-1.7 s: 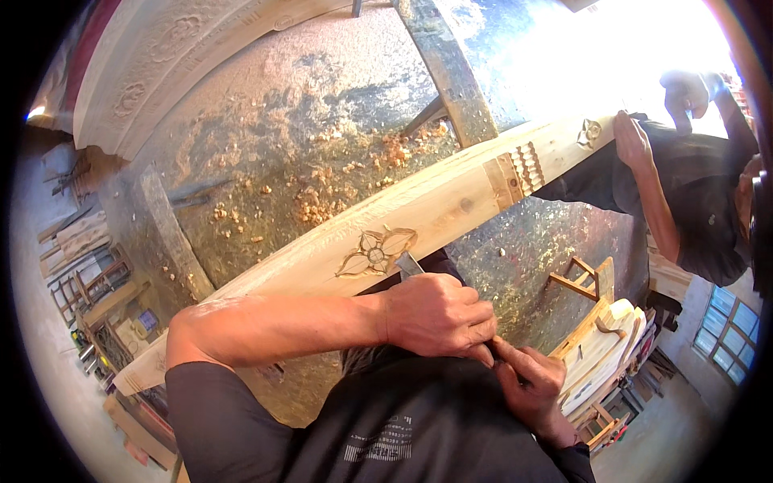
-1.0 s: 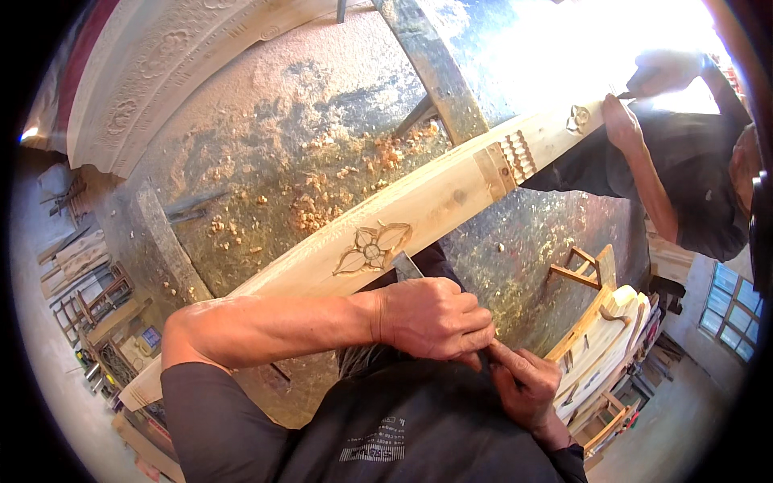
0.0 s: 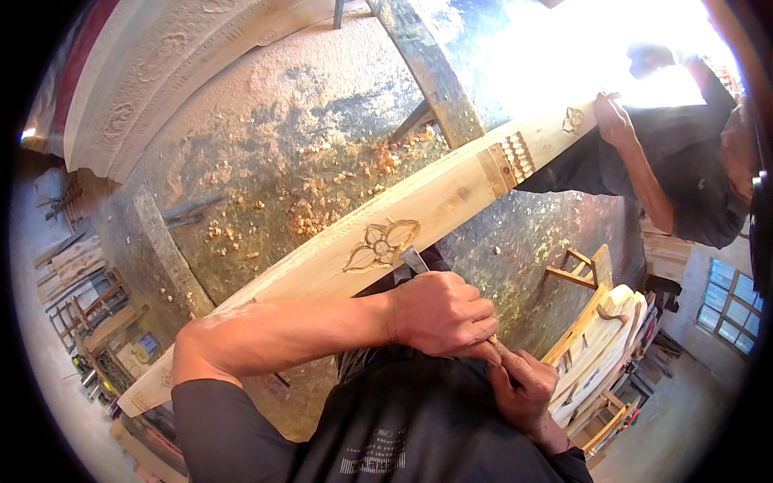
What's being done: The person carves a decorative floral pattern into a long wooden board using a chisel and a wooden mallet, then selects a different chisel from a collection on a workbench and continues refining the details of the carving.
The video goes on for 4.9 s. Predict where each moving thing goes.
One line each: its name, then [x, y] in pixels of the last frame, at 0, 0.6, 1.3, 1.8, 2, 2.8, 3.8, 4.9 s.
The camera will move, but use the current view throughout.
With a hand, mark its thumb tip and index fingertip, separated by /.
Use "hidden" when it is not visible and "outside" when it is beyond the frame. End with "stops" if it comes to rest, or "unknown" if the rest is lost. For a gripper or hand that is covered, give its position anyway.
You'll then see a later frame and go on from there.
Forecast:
long wooden-handled chisel: [466, 319] [467, 323] [469, 316] [467, 315] [465, 315] [494, 292] [513, 317] [487, 298]
left hand: [488, 357]/[468, 326] [477, 364]/[481, 330] [484, 358]/[478, 324] [487, 360]/[472, 324] [482, 358]/[470, 324] [468, 312]/[486, 277] [500, 325]/[530, 315] [496, 316]/[501, 295]
right hand: [493, 361]/[492, 337] [497, 364]/[493, 340] [500, 354]/[497, 329] [497, 356]/[492, 330] [494, 353]/[491, 328] [513, 340]/[514, 317] [517, 331]/[516, 305] [522, 326]/[513, 304]

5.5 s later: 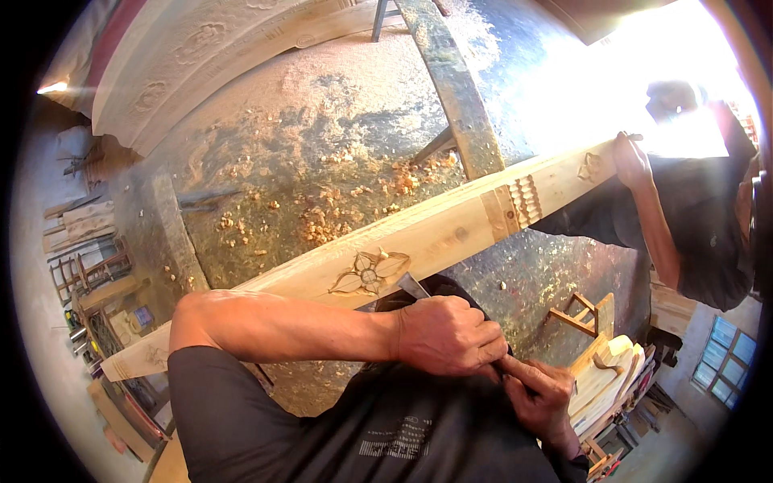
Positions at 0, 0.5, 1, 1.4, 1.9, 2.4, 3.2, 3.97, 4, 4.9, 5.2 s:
long wooden-handled chisel: [475, 341] [467, 331] [474, 339] [474, 334] [475, 331] [477, 332] [476, 334] [464, 347] [465, 345] [476, 332] [479, 307]
left hand: [487, 375]/[488, 345] [492, 377]/[484, 344] [481, 372]/[512, 340] [485, 370]/[511, 337] [488, 370]/[515, 332] [483, 376]/[516, 335] [485, 380]/[526, 337] [492, 378]/[519, 358] [493, 376]/[519, 359] [487, 383]/[530, 339] [498, 344]/[532, 309]
right hand: [509, 375]/[501, 352] [497, 370]/[492, 350] [510, 372]/[505, 358] [515, 369]/[508, 352] [515, 364]/[509, 344] [518, 367]/[510, 346] [518, 368]/[509, 349] [501, 374]/[499, 366] [502, 374]/[500, 367] [516, 363]/[512, 351] [523, 331]/[520, 319]

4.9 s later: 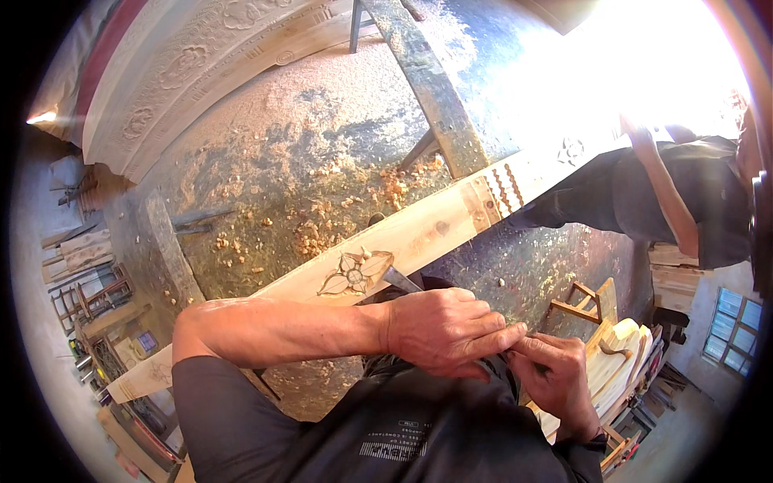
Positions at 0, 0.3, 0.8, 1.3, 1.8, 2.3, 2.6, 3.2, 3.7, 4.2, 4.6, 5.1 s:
long wooden-handled chisel: [469, 325] [469, 300] [461, 332] [461, 333] [450, 335] [441, 357] [436, 360] [435, 357] [426, 354] [449, 353] [458, 336] [466, 325]
left hand: [485, 375]/[523, 327] [493, 335]/[522, 296] [486, 356]/[518, 334] [480, 381]/[514, 335] [480, 380]/[506, 340] [448, 404]/[451, 360] [453, 403]/[431, 366] [460, 387]/[431, 359] [464, 379]/[428, 353] [449, 365]/[474, 352] [457, 346]/[486, 329] [464, 336]/[497, 314]
right hand: [513, 353]/[507, 340] [518, 320]/[513, 308] [505, 364]/[501, 354] [504, 367]/[498, 356] [486, 369]/[482, 359] [468, 400]/[465, 373] [456, 408]/[456, 379] [458, 405]/[456, 375] [446, 397]/[444, 371] [491, 384]/[487, 367] [507, 363]/[497, 344] [520, 346]/[505, 326]

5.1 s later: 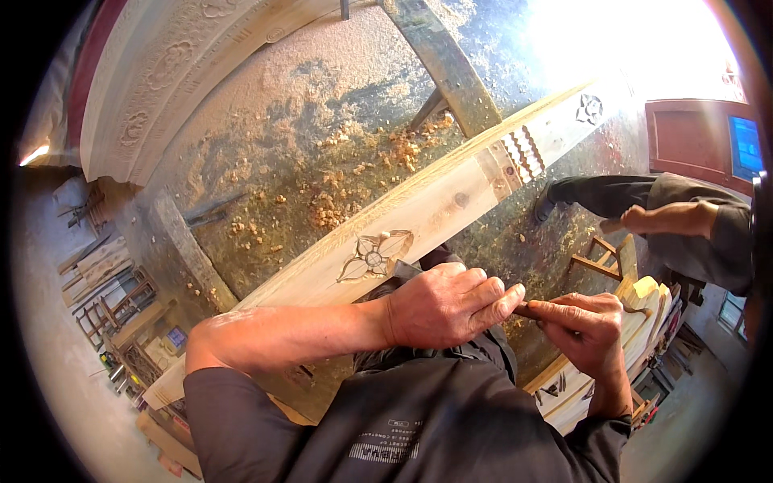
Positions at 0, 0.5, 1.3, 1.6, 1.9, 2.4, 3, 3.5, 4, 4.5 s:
long wooden-handled chisel: [492, 299] [499, 283] [492, 250] [492, 253] [499, 287] [487, 259] [496, 278] [495, 268] [496, 251] [498, 272]
left hand: [490, 311]/[522, 288] [493, 297]/[525, 268] [476, 267]/[512, 228] [479, 269]/[515, 234] [494, 300]/[529, 277] [485, 277]/[516, 241] [492, 295]/[524, 263] [491, 287]/[526, 246] [489, 273]/[520, 222] [494, 287]/[525, 250]
right hand: [546, 319]/[531, 300] [554, 295]/[537, 280] [532, 253]/[523, 236] [537, 263]/[531, 241] [543, 303]/[541, 280] [539, 259]/[530, 245] [544, 286]/[539, 268] [552, 273]/[545, 254] [552, 244]/[538, 229] [555, 273]/[543, 256]

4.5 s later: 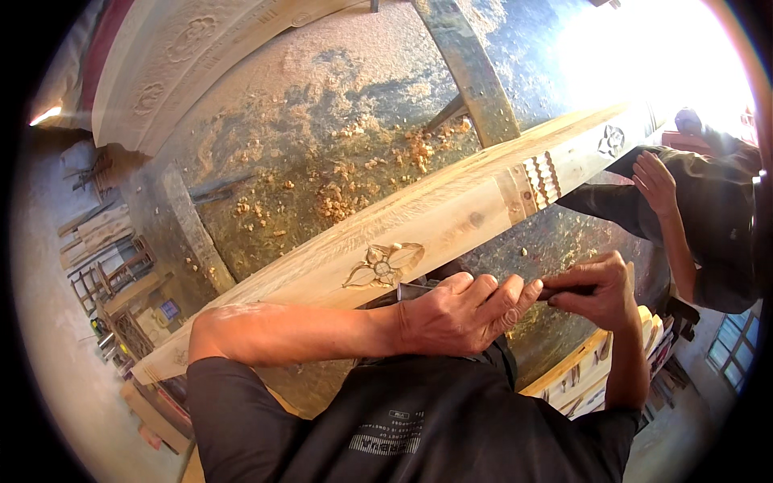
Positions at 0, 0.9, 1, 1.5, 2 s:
long wooden-handled chisel: [501, 292] [477, 335] [477, 337] [508, 339] [522, 348]
left hand: [496, 307]/[531, 276] [490, 373]/[507, 333] [489, 372]/[507, 337] [486, 335]/[528, 324] [311, 301]/[281, 280]
right hand: [556, 299]/[547, 281] [506, 373]/[502, 347] [508, 375]/[505, 348] [554, 381]/[554, 355] [549, 433]/[555, 405]

